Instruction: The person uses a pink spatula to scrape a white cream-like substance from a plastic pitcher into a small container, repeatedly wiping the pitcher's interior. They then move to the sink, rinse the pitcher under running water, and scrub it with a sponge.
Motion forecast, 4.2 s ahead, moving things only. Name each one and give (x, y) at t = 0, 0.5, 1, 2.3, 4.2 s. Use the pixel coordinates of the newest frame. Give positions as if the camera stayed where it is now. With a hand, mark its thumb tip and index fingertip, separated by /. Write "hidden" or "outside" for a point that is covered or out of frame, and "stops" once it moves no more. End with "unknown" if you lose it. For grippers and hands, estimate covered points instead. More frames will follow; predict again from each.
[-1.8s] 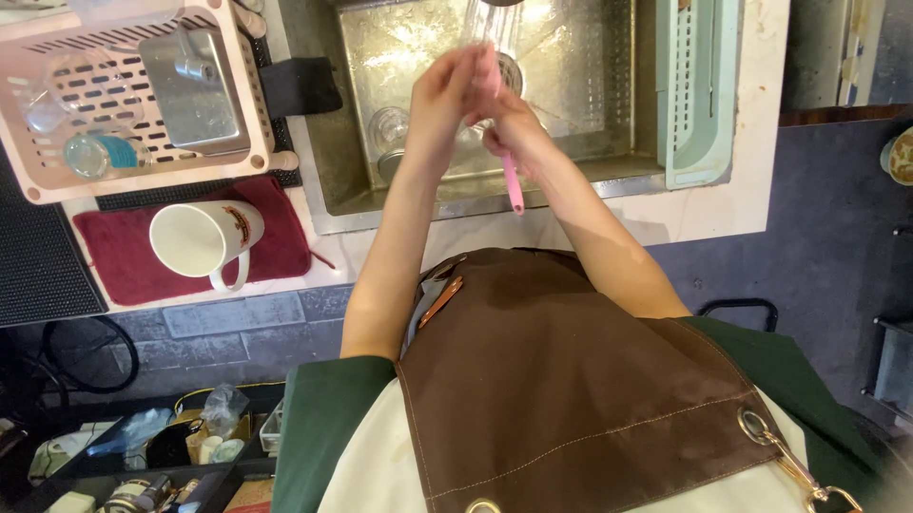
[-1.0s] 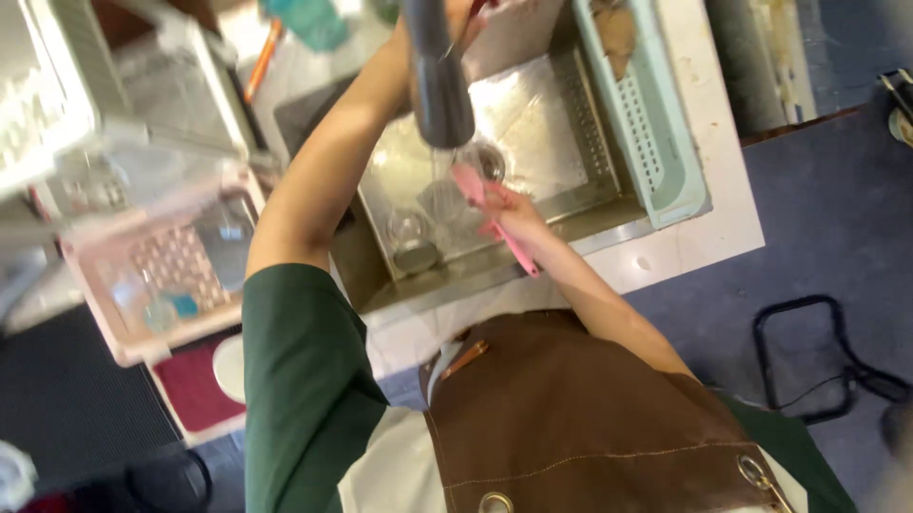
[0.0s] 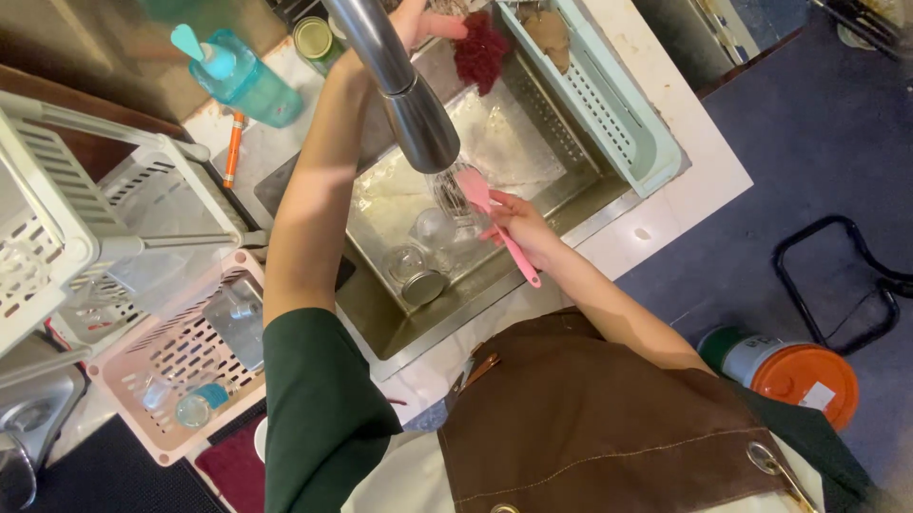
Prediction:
pink spatula: (498, 225) (501, 254) (453, 242) (446, 217) (586, 147)
dark red scrubbing sponge: (481, 51) (475, 197) (420, 199) (457, 223) (409, 241)
left hand: outside/(454, 37) (477, 201)/(471, 184) (407, 192)/(411, 181) (458, 202)/(469, 199) (395, 233)/(390, 226)
right hand: (494, 217)/(486, 192) (483, 218)/(476, 213) (482, 247)/(464, 228) (488, 233)/(476, 226) unknown

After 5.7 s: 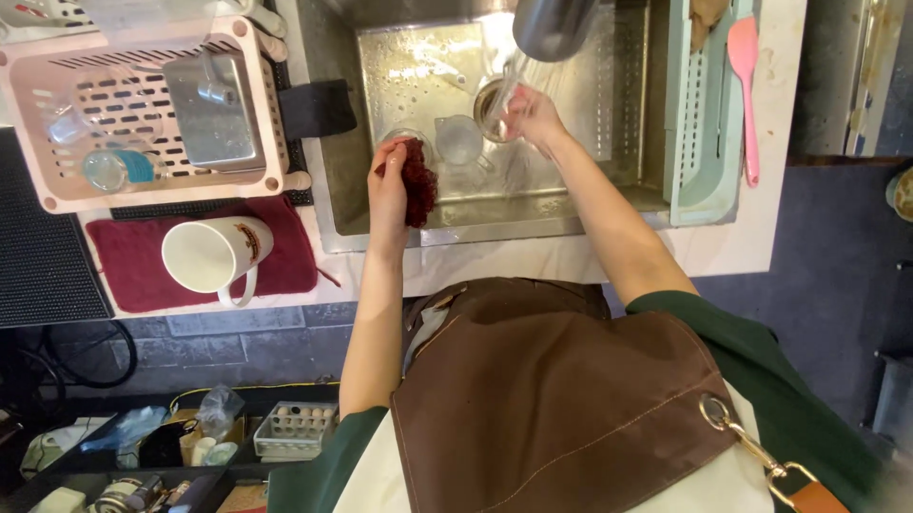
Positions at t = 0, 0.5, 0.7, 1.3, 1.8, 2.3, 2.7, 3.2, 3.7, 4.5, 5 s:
pink spatula: (746, 93) (746, 93) (746, 93) (734, 87) (691, 115) stops
dark red scrubbing sponge: (415, 181) (424, 175) (427, 174) (432, 174) (431, 152) (409, 143) (527, 97) (532, 95) (549, 55) (550, 78) (545, 62)
clear plastic pitcher: (459, 141) (459, 141) (459, 141) (459, 141) (459, 141) (485, 107) (510, 89) (544, 85) (549, 65) (560, 84) (576, 70)
thin metal spoon: (506, 86) (537, 92) (563, 96) (644, 110) (719, 122) stops
left hand: (400, 148)/(411, 142) (409, 139)/(422, 131) (412, 138)/(426, 132) (418, 139)/(430, 134) (411, 120)/(430, 107) (404, 144)/(410, 110) (526, 91)/(535, 91) (517, 110)/(533, 104) (527, 23)/(545, 39) (556, 79)/(565, 60) (543, 67)/(541, 37)
right hand: (503, 116)/(506, 93) (546, 99)/(540, 88) (661, 107)/(661, 95) (720, 114)/(732, 115) (504, 146)/(524, 110) (478, 143)/(511, 84) (520, 125)/(535, 59) (539, 120)/(546, 39) (520, 122)/(532, 74) (564, 62)/(571, 37) (559, 73)/(606, 26)

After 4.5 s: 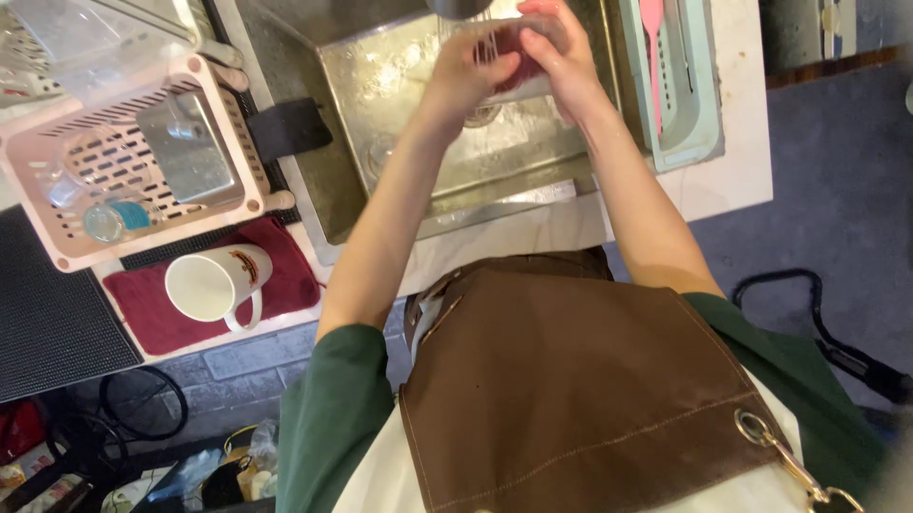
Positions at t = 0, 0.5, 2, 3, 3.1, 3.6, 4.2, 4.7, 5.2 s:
dark red scrubbing sponge: (511, 57) (504, 42) (511, 75) (508, 69) (504, 67) (474, 74) (473, 64) (384, 21) hidden
clear plastic pitcher: (516, 60) (528, 42) (496, 65) (494, 69) (486, 67) (497, 64) (555, 53) (450, 110) (491, 72)
left hand: (516, 57)/(523, 35) (503, 48)/(496, 19) (514, 93)/(520, 92) (500, 90)/(511, 70) (494, 82)/(502, 51) (471, 51)/(486, 87) (450, 50)/(485, 38) outside unknown
right hand: (523, 38)/(526, 12) (520, 50)/outside (523, 12)/(495, 20) (510, 22)/(479, 40) (512, 16)/(478, 37) (546, 9)/(525, 10) (528, 43)/(547, 15) (466, 72)/(471, 53) (534, 44)/(497, 47)

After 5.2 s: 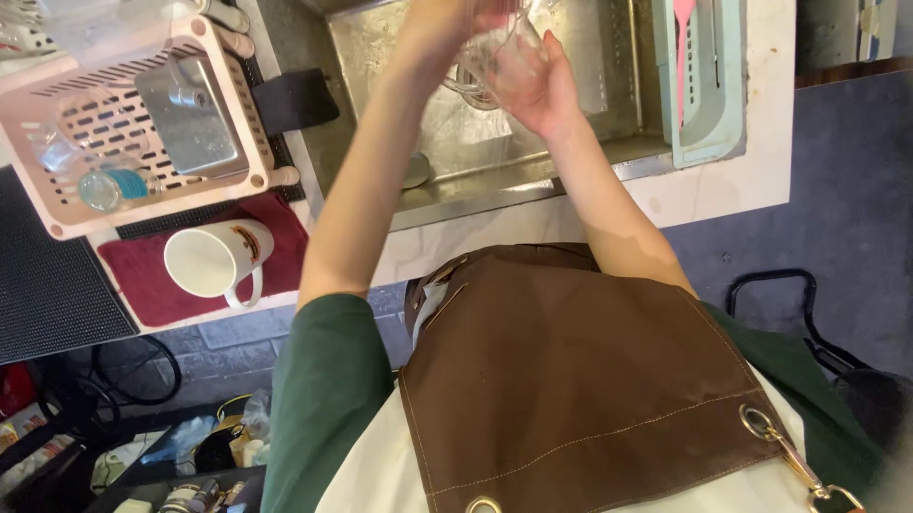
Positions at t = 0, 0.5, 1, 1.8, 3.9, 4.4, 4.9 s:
clear plastic pitcher: (505, 60) (499, 56) (477, 54) (472, 40) (517, 39) (511, 39) (528, 43)
right hand: (549, 33)/(509, 35) (534, 45)/(492, 46) (554, 53)/(515, 61) (553, 90)/(521, 92) (496, 63)/outside (486, 66)/outside (593, 24)/(540, 14)

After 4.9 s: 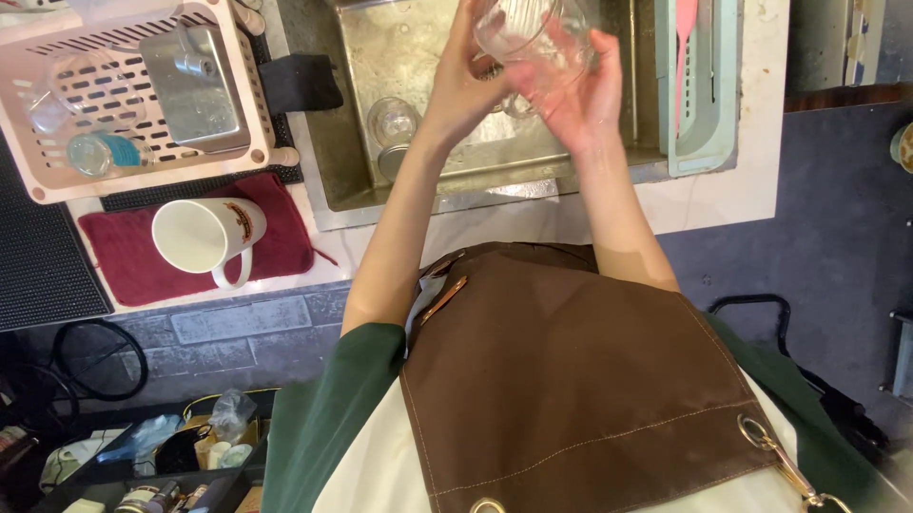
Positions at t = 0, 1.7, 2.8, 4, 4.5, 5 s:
clear plastic pitcher: (534, 43) hidden (521, 35) (502, 46) (481, 49) (505, 55)
right hand: (598, 30)/(546, 16) (560, 86)/(567, 66) (491, 32)/outside (570, 75)/(589, 58) (571, 83)/(584, 64) (574, 83)/(582, 63)

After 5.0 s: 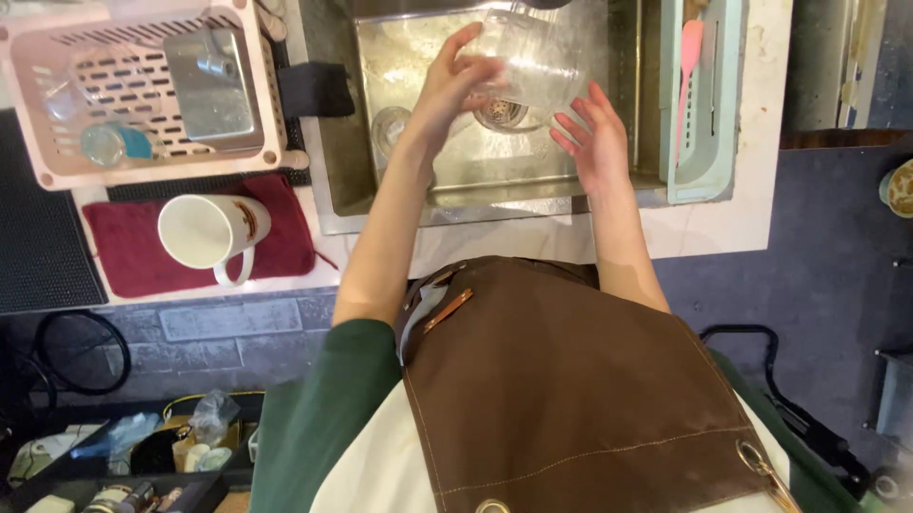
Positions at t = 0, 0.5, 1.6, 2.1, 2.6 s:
clear plastic pitcher: (525, 64) (543, 52) (482, 65) (463, 92) (505, 87)
steel faucet spout: (546, 3) hidden hidden outside outside
left hand: (500, 68)/(478, 28) (512, 38)/(506, 10) (470, 94)/(428, 46) (408, 103)/(473, 103) (428, 110)/(409, 90)
right hand: (587, 99)/(593, 80) (583, 101)/(588, 82) outside outside (495, 127)/(527, 30)

